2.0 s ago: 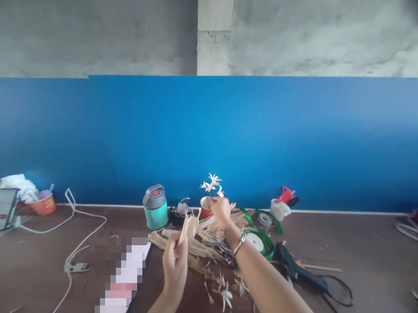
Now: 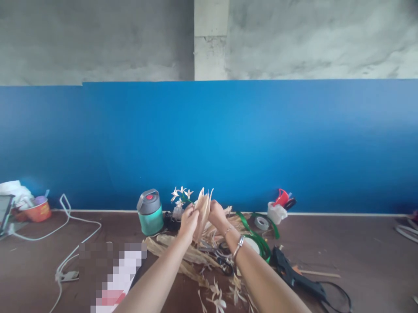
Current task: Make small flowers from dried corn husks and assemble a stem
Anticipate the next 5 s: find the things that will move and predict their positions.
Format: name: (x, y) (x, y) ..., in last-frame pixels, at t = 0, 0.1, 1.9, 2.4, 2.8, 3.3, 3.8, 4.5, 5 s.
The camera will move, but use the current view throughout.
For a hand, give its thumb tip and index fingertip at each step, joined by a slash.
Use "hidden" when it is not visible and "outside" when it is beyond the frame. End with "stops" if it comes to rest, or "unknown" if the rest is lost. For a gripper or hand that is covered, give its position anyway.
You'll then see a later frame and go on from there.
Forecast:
corn husk flower stem with white blossoms: (185, 198) (189, 194) (195, 193) (201, 193) (205, 192) (205, 192) (201, 191) (187, 195) (195, 192)

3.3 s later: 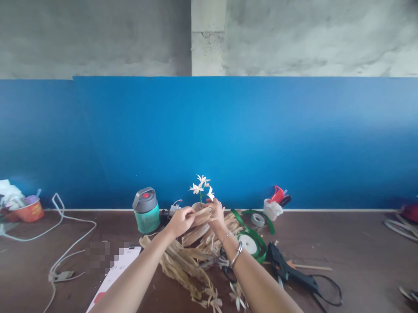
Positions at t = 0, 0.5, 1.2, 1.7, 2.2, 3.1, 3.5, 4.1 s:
corn husk flower stem with white blossoms: (202, 190) (198, 188) (184, 193) (192, 190) (190, 191) (196, 189) (200, 189) (192, 189)
dried corn husk piece: (200, 216) (200, 214) (196, 212) (194, 212) (191, 210) (192, 211) (192, 211) (186, 210)
left hand: (194, 215)/(196, 219) (194, 214)/(197, 217) (189, 213)/(190, 218) (187, 210)/(189, 215) (185, 209)/(188, 213) (184, 211)/(187, 216) (184, 210)/(186, 215) (181, 208)/(186, 209)
right hand: (204, 209)/(202, 207) (202, 206)/(201, 207) (191, 204)/(193, 205) (197, 202)/(196, 202) (194, 204)/(194, 203) (200, 206)/(197, 205) stops

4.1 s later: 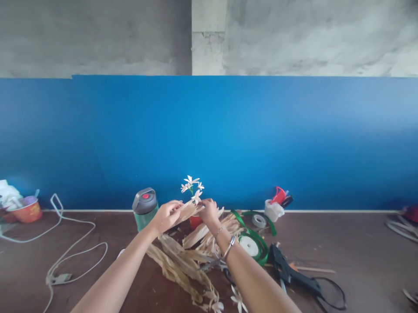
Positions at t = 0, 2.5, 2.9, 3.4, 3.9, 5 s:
corn husk flower stem with white blossoms: (193, 190) (203, 189) stops
dried corn husk piece: (187, 211) (198, 208) (193, 209) (189, 236) (187, 257) hidden
left hand: (181, 209)/(186, 210) (193, 208)/(199, 206) (188, 209)/(194, 209) (190, 230)/(191, 227) (185, 250)/(185, 248) unknown
right hand: (200, 208)/(197, 206) (201, 208)/(199, 208) (205, 211)/(202, 209) (231, 252)/(225, 254) (234, 271)/(215, 250) (219, 280)/(216, 266)

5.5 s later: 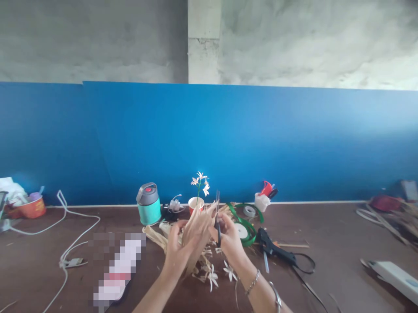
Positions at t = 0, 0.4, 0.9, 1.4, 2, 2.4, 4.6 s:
dried corn husk piece: (197, 233) (190, 230) (191, 228) (185, 228) (179, 228) (190, 233) hidden
black-handled scissors: (218, 224) (207, 239) (213, 229) (228, 218) (226, 219) (211, 233) (192, 253)
left hand: (195, 233)/(188, 224) (189, 222)/(196, 229) (196, 230)/(195, 226) unknown
right hand: (205, 229)/(212, 221) (208, 242)/(203, 228) (202, 238)/(206, 227) (229, 225)/(225, 218) (222, 225)/(220, 217) (198, 238)/(202, 231) (178, 255)/(183, 262)

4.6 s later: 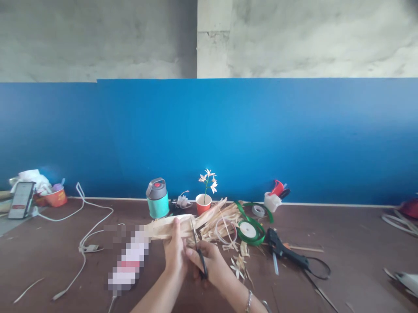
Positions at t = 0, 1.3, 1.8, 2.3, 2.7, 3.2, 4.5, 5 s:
dried corn husk piece: hidden (180, 229) (194, 231) (194, 225) (193, 215) hidden (190, 218) (190, 217)
black-handled scissors: (199, 249) (203, 247) (216, 235) (219, 229) (225, 226) (212, 247) stops
right hand: (186, 249)/(190, 257) (190, 244)/(195, 251) (205, 234)/(211, 228) (208, 232)/(214, 225) (212, 228)/(217, 226) (201, 252)/(204, 254) (202, 250)/(205, 252) (201, 249)/(208, 254)

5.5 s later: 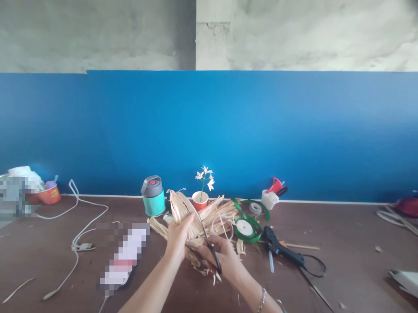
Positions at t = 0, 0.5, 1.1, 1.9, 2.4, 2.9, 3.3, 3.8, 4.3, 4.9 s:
right hand: (196, 249)/(205, 254) (197, 251)/(205, 254) (199, 253)/(205, 256) (200, 254)/(207, 255) (201, 257)/(208, 255) (201, 260)/(206, 259) (203, 259)/(207, 262) (203, 259)/(208, 261) (201, 259)/(208, 260) (200, 260)/(206, 258)

